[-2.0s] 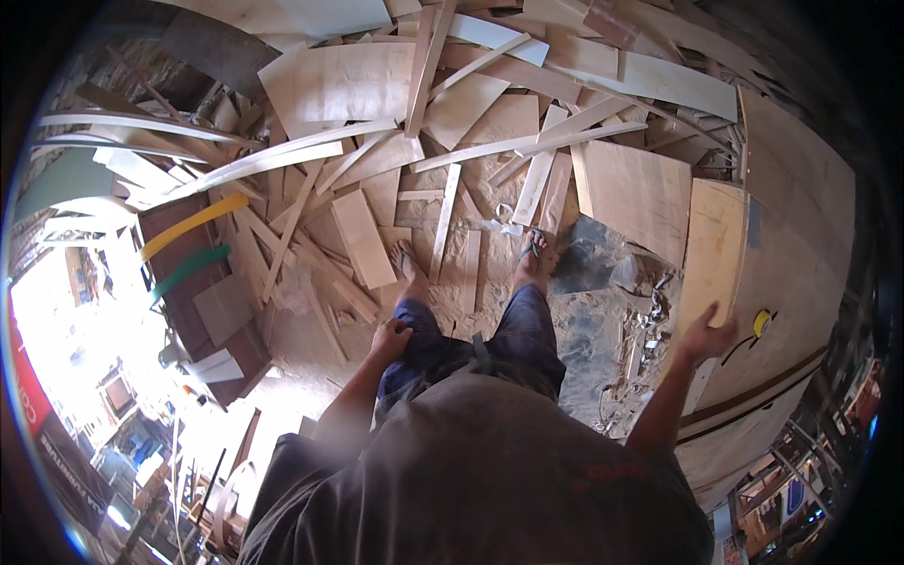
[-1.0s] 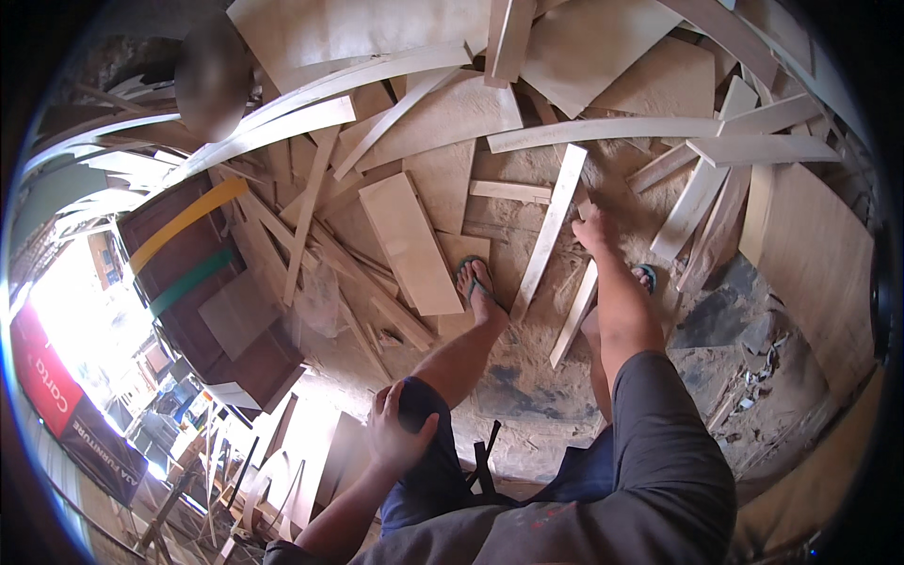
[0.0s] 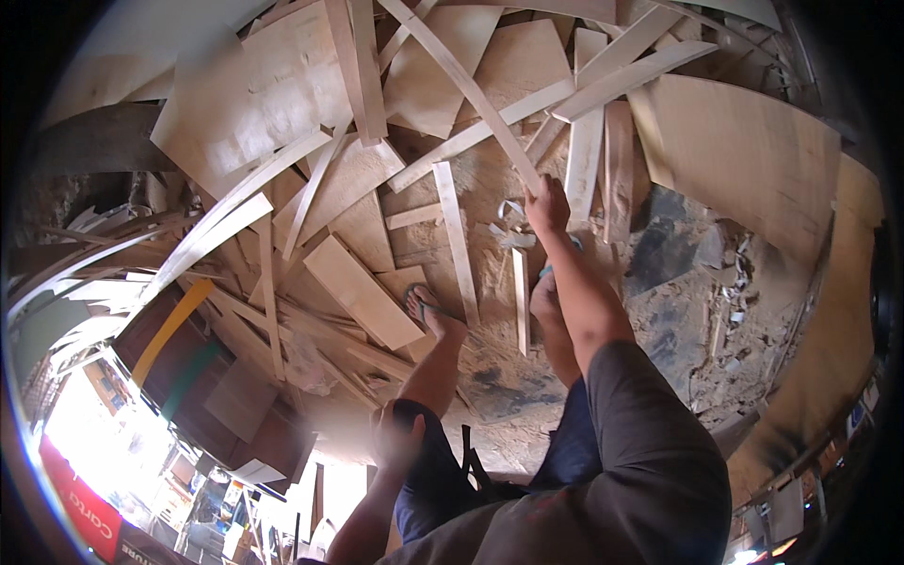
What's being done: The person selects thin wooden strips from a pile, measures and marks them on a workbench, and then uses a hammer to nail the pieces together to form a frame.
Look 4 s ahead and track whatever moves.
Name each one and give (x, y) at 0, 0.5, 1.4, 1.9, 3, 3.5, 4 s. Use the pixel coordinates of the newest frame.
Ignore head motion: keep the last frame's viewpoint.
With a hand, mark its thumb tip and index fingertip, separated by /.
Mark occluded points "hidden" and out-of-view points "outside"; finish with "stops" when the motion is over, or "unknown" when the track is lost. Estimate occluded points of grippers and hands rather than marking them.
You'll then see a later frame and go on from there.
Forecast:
long pale thin wooden strip: (469, 90) (490, 70) (656, 175) (806, 469) hidden hidden hidden
reddish-brown flat wooden strip: (548, 134) (555, 133) (708, 154) hidden hidden hidden hidden
left hand: (420, 420)/(392, 401) (416, 414)/(388, 396) (429, 440)/(405, 416) (392, 423)/(368, 399) (404, 382)/(379, 368) (396, 430)/(380, 426) (430, 454)/(419, 439)
right hand: (525, 189)/(543, 178) (526, 160)/(547, 160) (554, 289)/(557, 297) (709, 561)/(686, 552) (766, 522)/(769, 504) unknown

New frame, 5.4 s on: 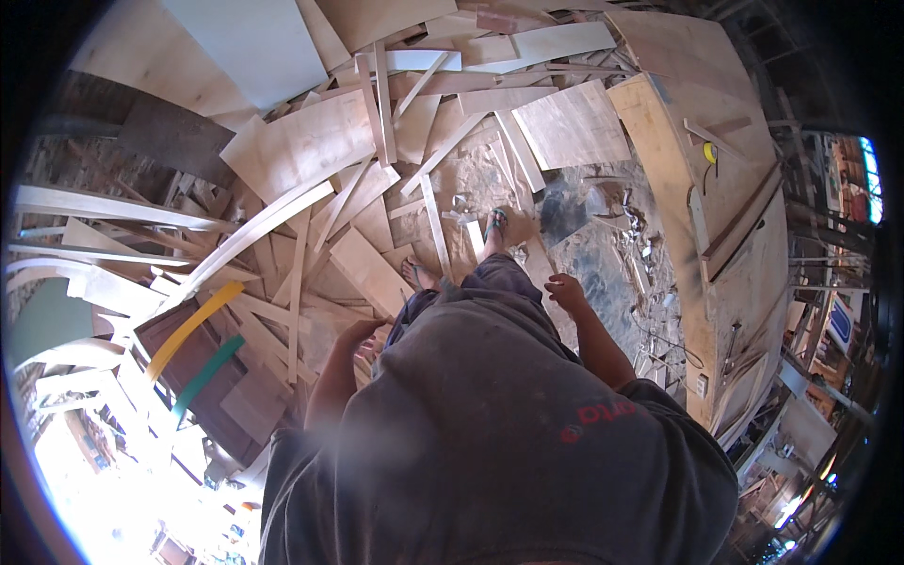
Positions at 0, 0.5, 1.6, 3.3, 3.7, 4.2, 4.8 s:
left hand: (386, 321)/(375, 326) (387, 320)/(378, 326) (384, 327)/(377, 334) (679, 245)/(679, 242) (710, 257)/(718, 247) (703, 257)/(717, 249) (689, 219)/(685, 202)
right hand: (546, 286)/(550, 280) (547, 286)/(550, 280) (542, 270)/(545, 262) (571, 380)/(569, 381) (649, 388)/(645, 391) (713, 370)/(714, 373) (724, 355)/(724, 360)

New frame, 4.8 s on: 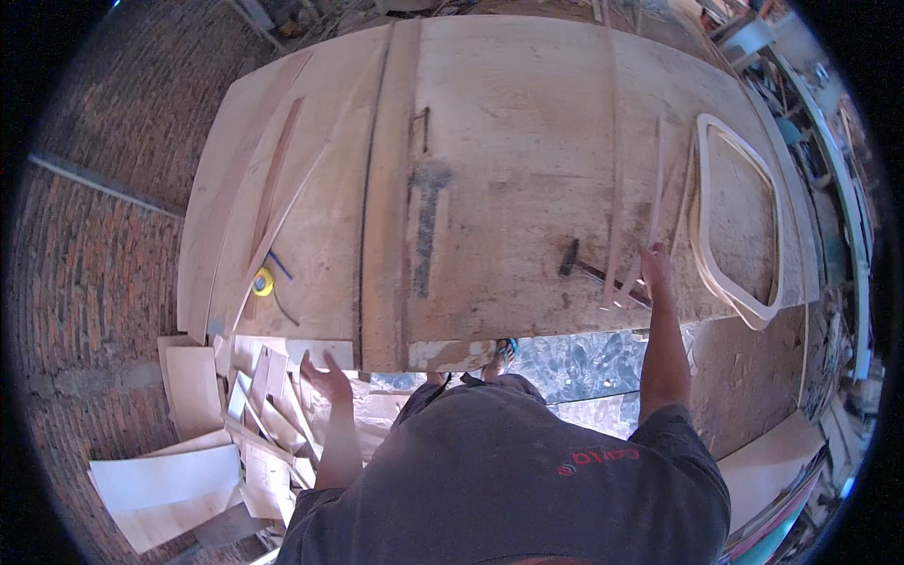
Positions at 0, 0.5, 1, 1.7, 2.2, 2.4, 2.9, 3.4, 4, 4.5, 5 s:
short thin wooden strip: (657, 195) (427, 167) (423, 190) (423, 190) (420, 182) (418, 185) (412, 195) stops
large wooden T-square jig: (387, 219) (387, 219) (387, 219) (387, 219) (387, 219) (387, 219) (387, 219) (387, 219) (380, 222) (339, 254) (328, 254)
left hand: (328, 352)/(308, 353) (303, 345)/(300, 357) (307, 337)/(309, 344) (307, 335)/(306, 344) (310, 334)/(310, 343) (309, 334)/(311, 344) (311, 335)/(313, 344) (304, 331)/(312, 339) (334, 353)/(345, 358) (319, 403)/(309, 358) (281, 362)/(281, 362)
right hand: (639, 252)/(652, 247) (433, 236)/(449, 225) (444, 263)/(460, 254) (439, 280)/(451, 266) (431, 256)/(441, 235) (426, 258)/(439, 240) (481, 323)/(511, 316) (496, 325)/(508, 332) (495, 348)/(505, 354) (372, 420)/(351, 362) (391, 381)/(375, 342)

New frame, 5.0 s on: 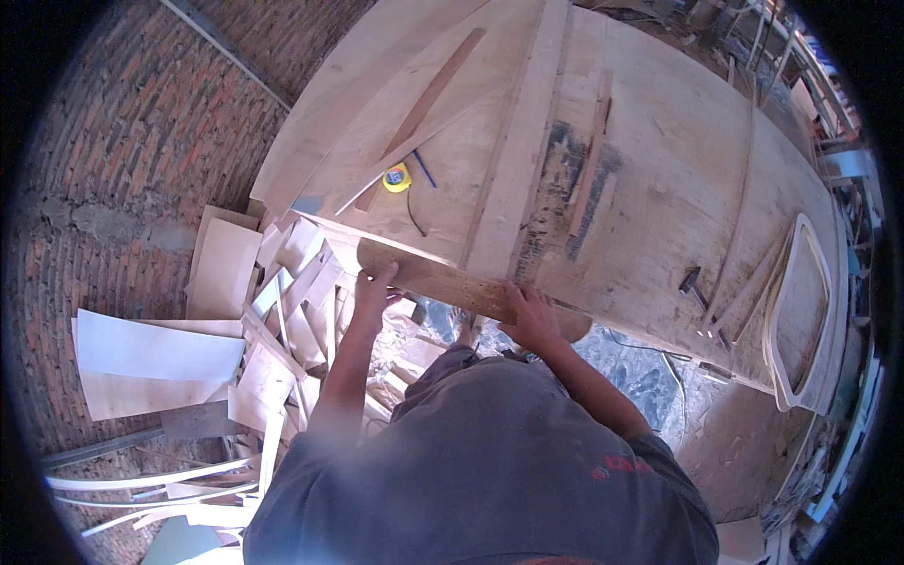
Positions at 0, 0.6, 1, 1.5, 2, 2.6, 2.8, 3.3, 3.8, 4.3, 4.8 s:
large wooden T-square jig: (511, 177) (510, 174) (521, 157) (531, 160) (533, 169) (513, 186) (508, 187) (514, 183) (517, 178) (512, 183) (513, 186)
hammer with dark handle: (703, 301) (703, 301) (703, 301) (703, 302) (694, 295) (717, 233) (661, 260) (549, 198) (535, 193) stops
left hand: (398, 264)/(386, 265) (411, 271)/(403, 279) (401, 262)/(381, 275) (465, 273)/(453, 263) (499, 310)/(477, 278) (501, 316)/(482, 279) (506, 315)/(488, 276) (518, 319)/(482, 278) (518, 330)/(482, 279) stops
right hand: (504, 328)/(507, 283) (508, 317)/(513, 279) (526, 309)/(544, 282) (687, 308)/(696, 297) (689, 295)/(695, 286) (732, 205)/(728, 201) (653, 234)/(651, 234) (558, 212)/(550, 185) (550, 213)/(535, 185) stops

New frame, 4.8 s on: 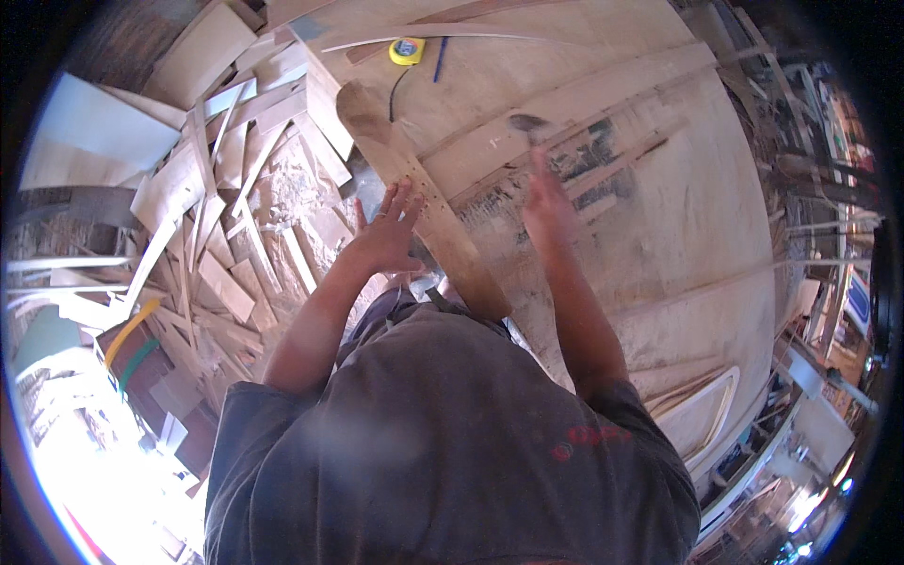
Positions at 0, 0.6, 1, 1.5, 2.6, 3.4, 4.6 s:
large wooden T-square jig: (516, 133) (523, 130) (499, 124) (420, 166) (414, 176) (433, 163) (563, 83)
hammer with dark handle: (535, 153) (553, 225) (580, 215) (586, 139) (582, 120) (612, 204) (619, 264)
left hand: (418, 268)/(420, 196) (416, 200)/(409, 203) (362, 207)/(365, 208) (263, 289)/(267, 284) (261, 303)/(263, 299) (261, 302)/(265, 296) (426, 145)/(433, 96)
right hand: (534, 182)/(542, 149) (541, 252)/(550, 236) (563, 238)/(573, 223) (573, 163)/(591, 145) (567, 156)/(588, 131) (592, 227)/(612, 217) (545, 319)/(566, 295)

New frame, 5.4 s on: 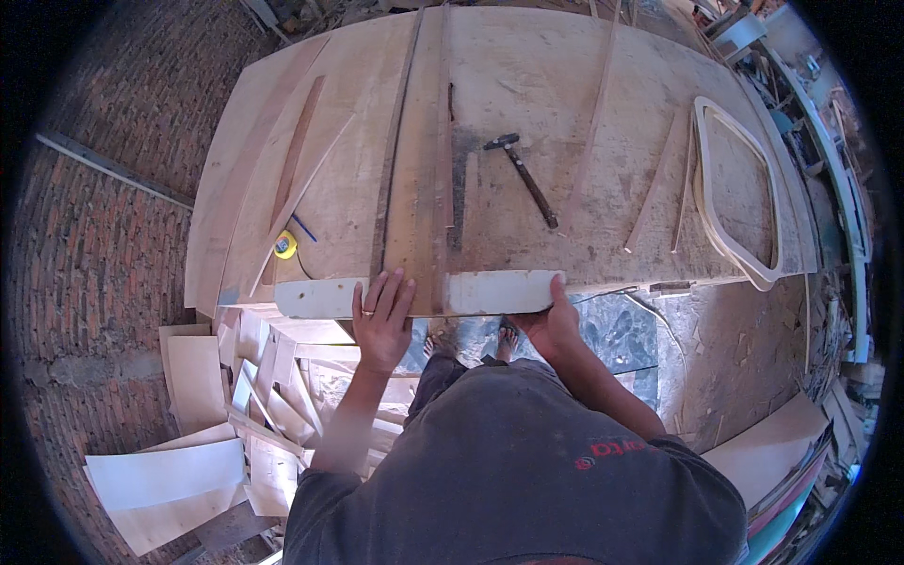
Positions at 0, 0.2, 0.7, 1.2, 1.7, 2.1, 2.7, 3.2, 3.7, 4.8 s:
large wooden T-square jig: (418, 184) (426, 183) (403, 190) (417, 216) (418, 214) (417, 214) (331, 227) (364, 224) (363, 247) (363, 238)
hammer with dark handle: (525, 177) (525, 177) (525, 177) (525, 177) (525, 177) (525, 177) (525, 177) (520, 168) (536, 165) (394, 198)
left hand: (402, 313)/(407, 283) (375, 335)/(337, 315) (291, 295)/(301, 293) (318, 339)/(322, 335) (323, 331)/(328, 331) (353, 343)/(347, 344) (254, 362)/(288, 312) (283, 347)/(294, 343) (325, 352)/(326, 352) (352, 347)/(350, 345)
right hand: (559, 277)/(531, 279) (572, 276)/(544, 274) (547, 293)/(522, 291) (529, 328)/(509, 330) (534, 323)/(516, 326) (528, 323)/(524, 330) (358, 357)/(353, 329) (527, 195)/(534, 178) (541, 189)/(547, 180) (403, 217)/(410, 209)

